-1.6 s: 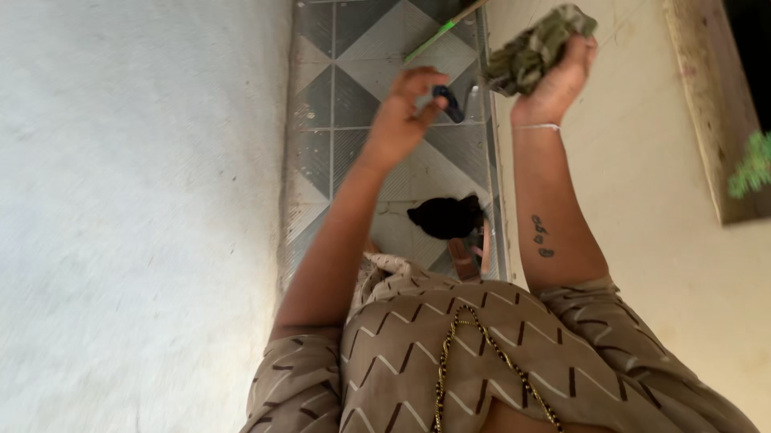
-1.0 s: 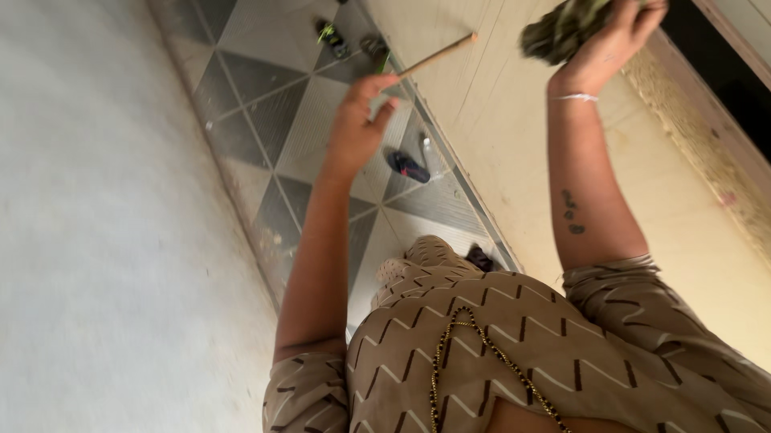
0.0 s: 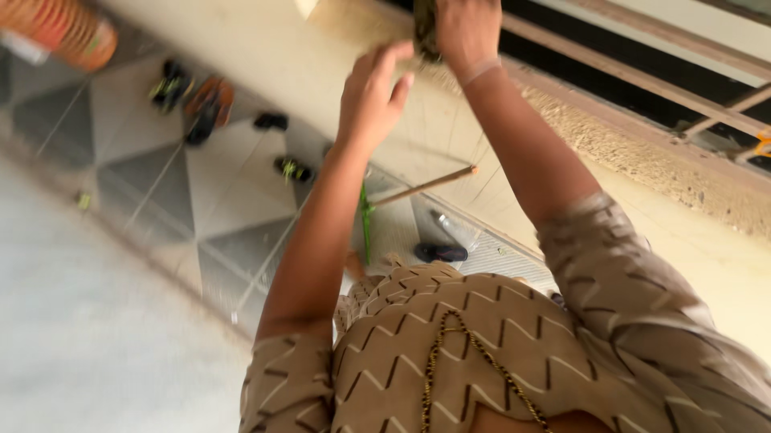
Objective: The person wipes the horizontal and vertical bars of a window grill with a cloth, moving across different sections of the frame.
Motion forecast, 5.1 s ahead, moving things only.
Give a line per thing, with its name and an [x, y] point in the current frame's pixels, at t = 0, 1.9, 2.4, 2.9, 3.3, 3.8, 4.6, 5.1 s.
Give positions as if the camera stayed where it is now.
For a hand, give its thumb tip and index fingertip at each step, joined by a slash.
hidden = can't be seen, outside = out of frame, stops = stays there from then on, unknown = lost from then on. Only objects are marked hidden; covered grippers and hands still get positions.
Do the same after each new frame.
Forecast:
olive green cloth: [426, 26] hidden [721, 149] [715, 152] [710, 154] outside [679, 148] [695, 142]
left hand: [407, 75]/[406, 43] [612, 119]/[639, 97] [682, 92]/[695, 72] [651, 76]/[668, 5] [651, 78]/[667, 16] [621, 70]/[661, 7] [569, 61]/[584, 12] [570, 75]/outside

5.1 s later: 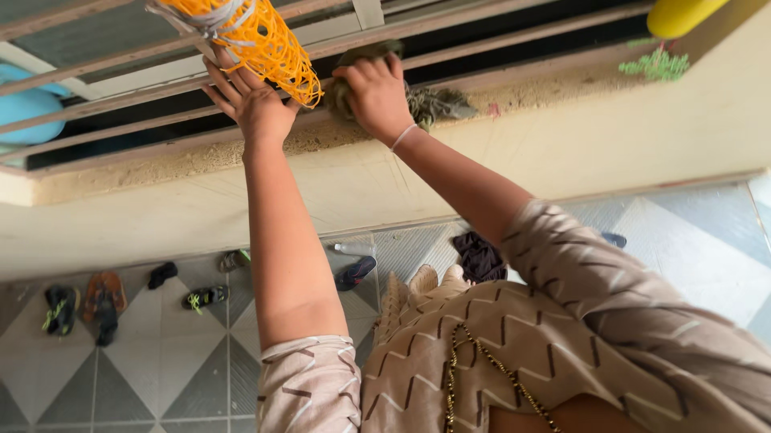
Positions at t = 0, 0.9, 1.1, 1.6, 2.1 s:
olive green cloth: [404, 90] [424, 96] [357, 117] [364, 45] [494, 50]
left hand: [306, 93]/[229, 53] [312, 95]/[260, 62] [305, 93]/[254, 58] [285, 102]/[267, 81] [359, 59]/[348, 25]
right hand: [358, 87]/[344, 66] [401, 96]/[385, 71] [343, 122]/[323, 106] [330, 51]/[319, 28] [541, 10]/outside

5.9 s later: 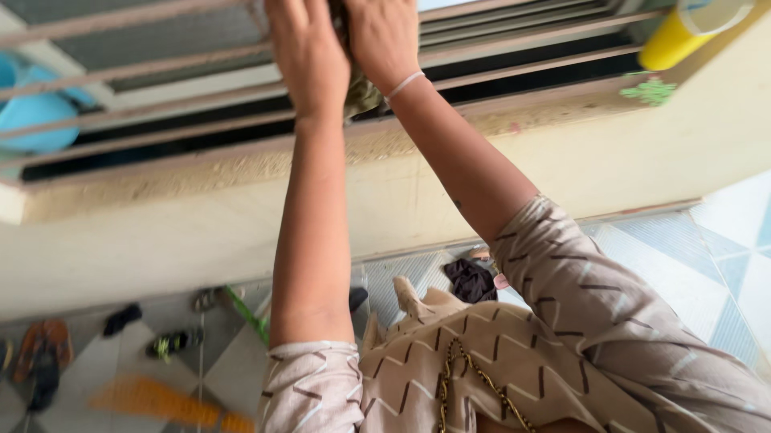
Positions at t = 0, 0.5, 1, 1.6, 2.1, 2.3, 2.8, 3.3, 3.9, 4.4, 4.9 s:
olive green cloth: [357, 78] [457, 29] outside outside outside outside outside outside outside outside outside
left hand: [316, 19]/outside [318, 17]/outside [336, 44]/outside [339, 52]/outside outside outside outside outside outside outside outside

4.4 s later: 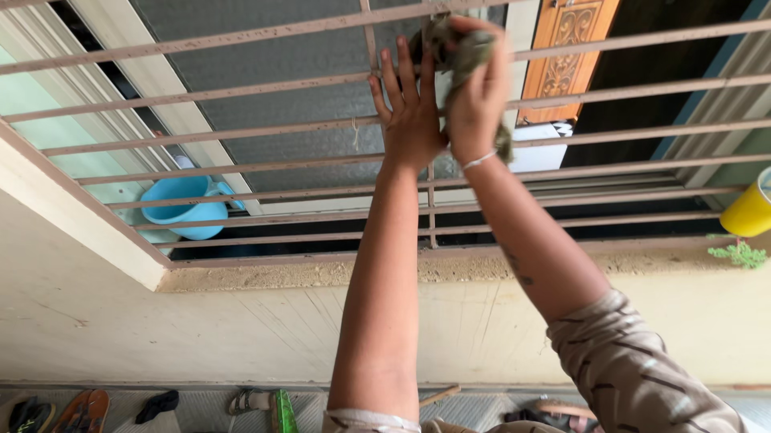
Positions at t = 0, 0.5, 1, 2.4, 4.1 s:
olive green cloth: [464, 72] [485, 142] [590, 231] [529, 231] hidden
left hand: [456, 116]/[424, 47] [452, 122]/[427, 73] unknown
right hand: [469, 58]/[448, 28] [539, 158]/[528, 138] [588, 223]/[595, 208] [517, 248]/[526, 224] unknown

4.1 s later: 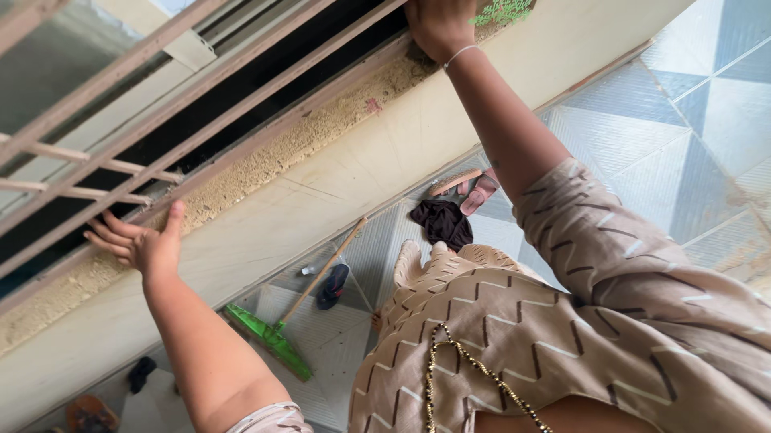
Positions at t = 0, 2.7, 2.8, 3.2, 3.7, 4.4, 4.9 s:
olive green cloth: hidden hidden [184, 201] [196, 220] [59, 291] [142, 261] [347, 123]
left hand: [184, 206]/[100, 215] [135, 272]/[49, 296] [133, 272]/[48, 297] [130, 270]/[51, 291] [129, 315]/[53, 333] [111, 303]/[52, 325] [275, 164]/[221, 153]

